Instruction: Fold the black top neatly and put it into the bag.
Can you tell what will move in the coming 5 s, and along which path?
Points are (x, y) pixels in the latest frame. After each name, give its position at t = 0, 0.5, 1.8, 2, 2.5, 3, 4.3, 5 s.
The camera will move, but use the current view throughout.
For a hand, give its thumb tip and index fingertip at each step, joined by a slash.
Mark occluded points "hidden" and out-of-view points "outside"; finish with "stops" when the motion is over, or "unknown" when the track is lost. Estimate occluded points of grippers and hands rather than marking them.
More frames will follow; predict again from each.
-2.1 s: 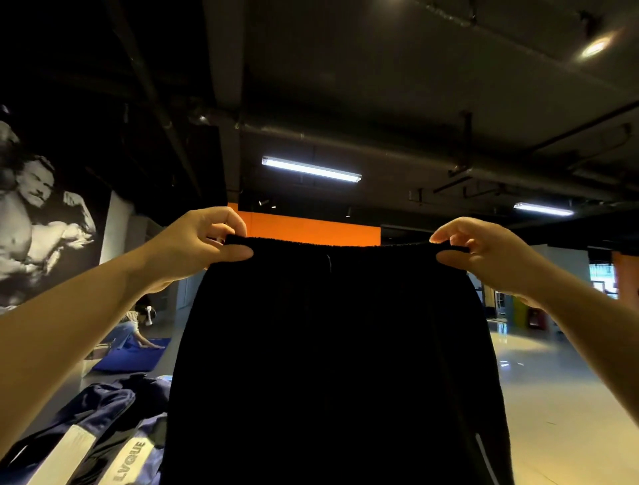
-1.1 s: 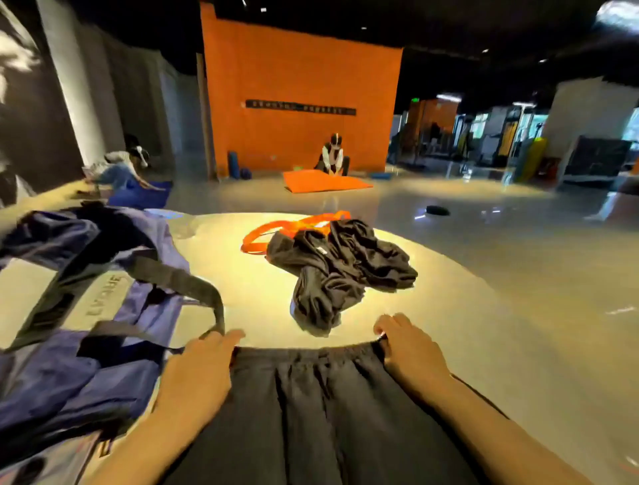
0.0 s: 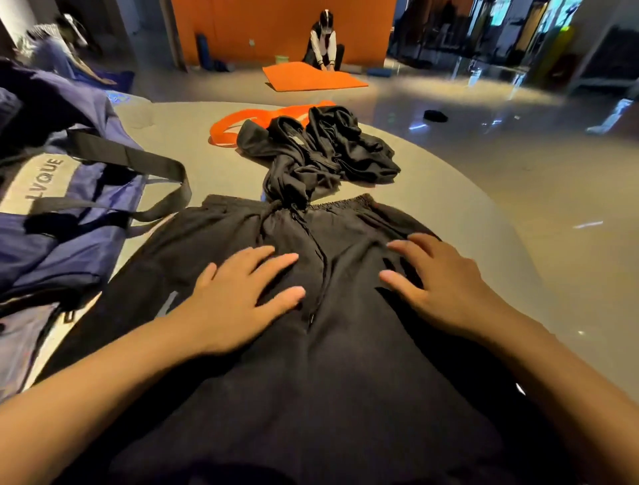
black drawstring shorts: (315, 335) (322, 325) (295, 334) (312, 351) (325, 307) (324, 337) (320, 354) (298, 379)
left hand: (300, 293)/(299, 249) (306, 296)/(298, 254) (167, 412)/(194, 364) (248, 307)/(257, 277) (260, 362)/(277, 337) (229, 334)/(243, 323) (119, 279)/(137, 277) outside
right hand: (382, 270)/(385, 240) (399, 281)/(398, 254) (305, 397)/(294, 370) (390, 349)/(403, 345) (274, 439)/(268, 378) (402, 426)/(370, 403) (438, 421)/(418, 360) outside/(370, 452)

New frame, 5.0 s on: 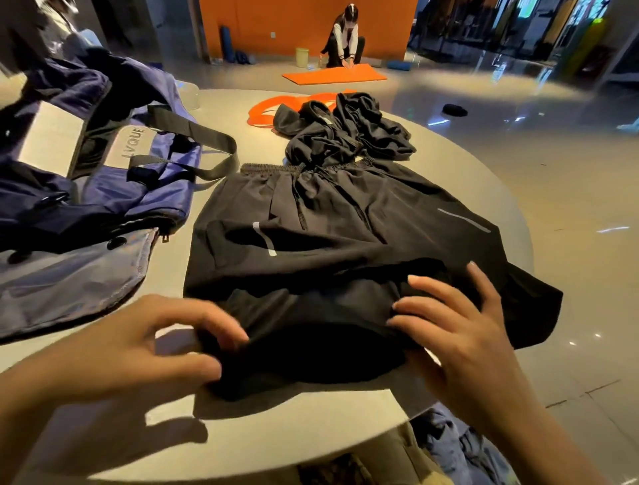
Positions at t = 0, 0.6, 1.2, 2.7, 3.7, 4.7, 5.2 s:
black drawstring shorts: (344, 255) (341, 255) (341, 257) (344, 199) (309, 231) (304, 238) (304, 235)
left hand: (223, 366)/(250, 330) (255, 278)/(252, 261) (259, 209)/(259, 203) (411, 234)/(404, 232) (313, 270)/(316, 267) (287, 239)/(287, 241) (332, 307)/(334, 303)
right hand: (398, 334)/(388, 321) (361, 371)/(357, 341) (426, 241)/(428, 229) (527, 242)/(524, 229) (442, 219)/(454, 205) (448, 224)/(444, 216) (412, 227)/(410, 228)

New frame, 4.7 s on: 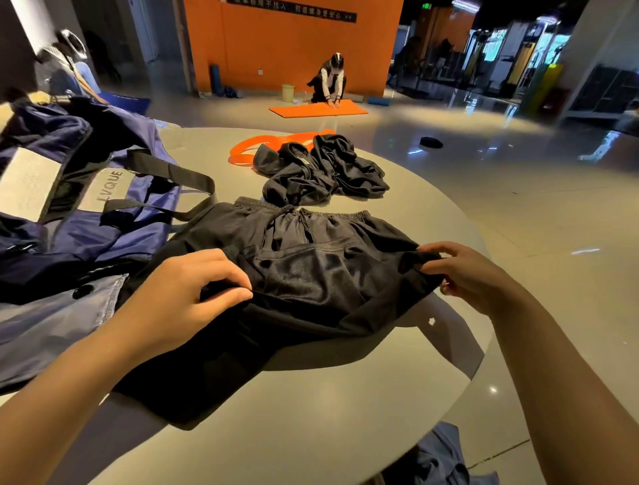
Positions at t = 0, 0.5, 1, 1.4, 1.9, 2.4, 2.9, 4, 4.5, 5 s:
black drawstring shorts: (275, 285) (272, 286) (276, 294) (289, 276) (292, 261) (291, 282) (295, 280) (313, 296) (307, 305) (309, 297)
left hand: (253, 294)/(255, 292) (295, 363)/(299, 357) (306, 384)/(312, 385) (316, 356)/(314, 290) (298, 313)/(304, 275) (341, 397)/(339, 397) (311, 334)/(302, 277) (325, 385)/(310, 365) (300, 419)/(288, 422) (345, 401)/(342, 358)
right hand: (416, 266)/(412, 258) (378, 274)/(376, 274) (387, 367)/(408, 376) (404, 311)/(420, 279) (431, 285)/(437, 271) (460, 311)/(461, 277) (485, 294)/(474, 283) (481, 376)/(478, 363) (493, 369)/(479, 356) (485, 349)/(473, 336)

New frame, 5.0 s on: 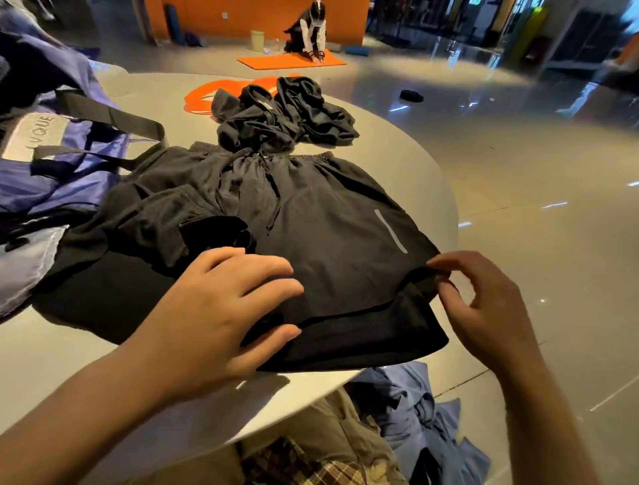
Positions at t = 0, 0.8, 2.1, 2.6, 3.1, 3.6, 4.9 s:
black drawstring shorts: (260, 235) (260, 245) (291, 239) (289, 237) (297, 220) (293, 225) (278, 245)
left hand: (293, 328)/(294, 291) (303, 345)/(311, 331) (382, 367)/(388, 339) (231, 299)/(225, 254) (193, 264)/(199, 240) (176, 276)/(166, 269) (49, 311)/(64, 277)
right hand: (437, 278)/(427, 267) (457, 266)/(445, 250) (395, 234)/(390, 212) (328, 283)/(344, 243) (359, 248)/(366, 215) (385, 272)/(377, 245) (371, 281)/(362, 268)

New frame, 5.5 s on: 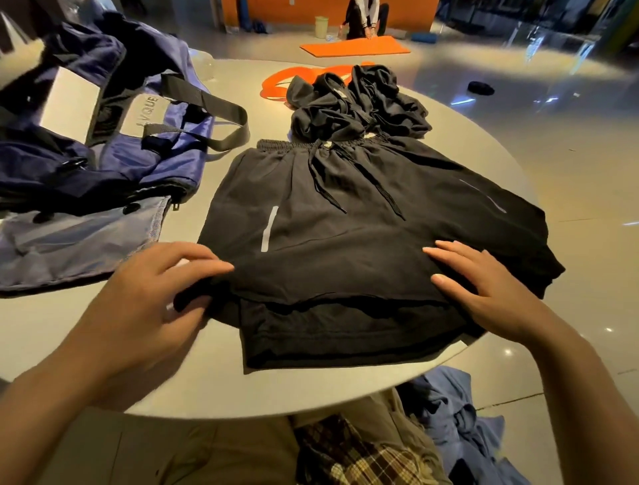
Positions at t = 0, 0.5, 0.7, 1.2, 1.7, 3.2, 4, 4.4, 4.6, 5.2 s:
black drawstring shorts: (359, 240) (360, 241) (358, 243) (361, 247) (363, 253) (233, 237) (347, 253) (354, 267) (356, 260) (344, 236)
left hand: (210, 300)/(227, 271) (245, 323)/(253, 317) (239, 326)/(247, 315) (264, 344)/(262, 336) (251, 316)/(250, 281) (81, 186)/(49, 141) (324, 223)/(341, 200) (321, 196)/(327, 183) (329, 275)/(341, 240) (351, 181)/(338, 161)
right hand: (433, 271)/(422, 244) (441, 333)/(442, 289) (442, 319)/(444, 298) (457, 316)/(476, 281) (423, 310)/(410, 273) (194, 76)/(218, 107) (367, 184)/(383, 183) (438, 199)/(443, 177) (437, 225)/(440, 210) (362, 175)/(366, 157)

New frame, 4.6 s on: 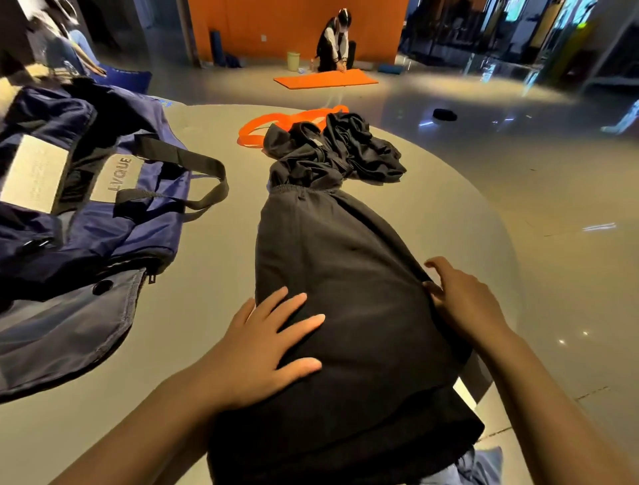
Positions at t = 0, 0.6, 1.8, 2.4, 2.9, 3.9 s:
black drawstring shorts: (344, 325) (331, 293) (341, 325) (341, 342) (347, 326) (315, 281)
left hand: (320, 362)/(328, 307) (333, 242)/(320, 215) (299, 448)/(317, 372) (300, 421)/(320, 367) (295, 305)/(296, 272) (303, 226)/(300, 218)
right hand: (421, 279)/(422, 262) (344, 228)/(346, 208) (385, 433)/(366, 372) (399, 411)/(379, 377) (419, 311)/(388, 287) (328, 237)/(327, 221)

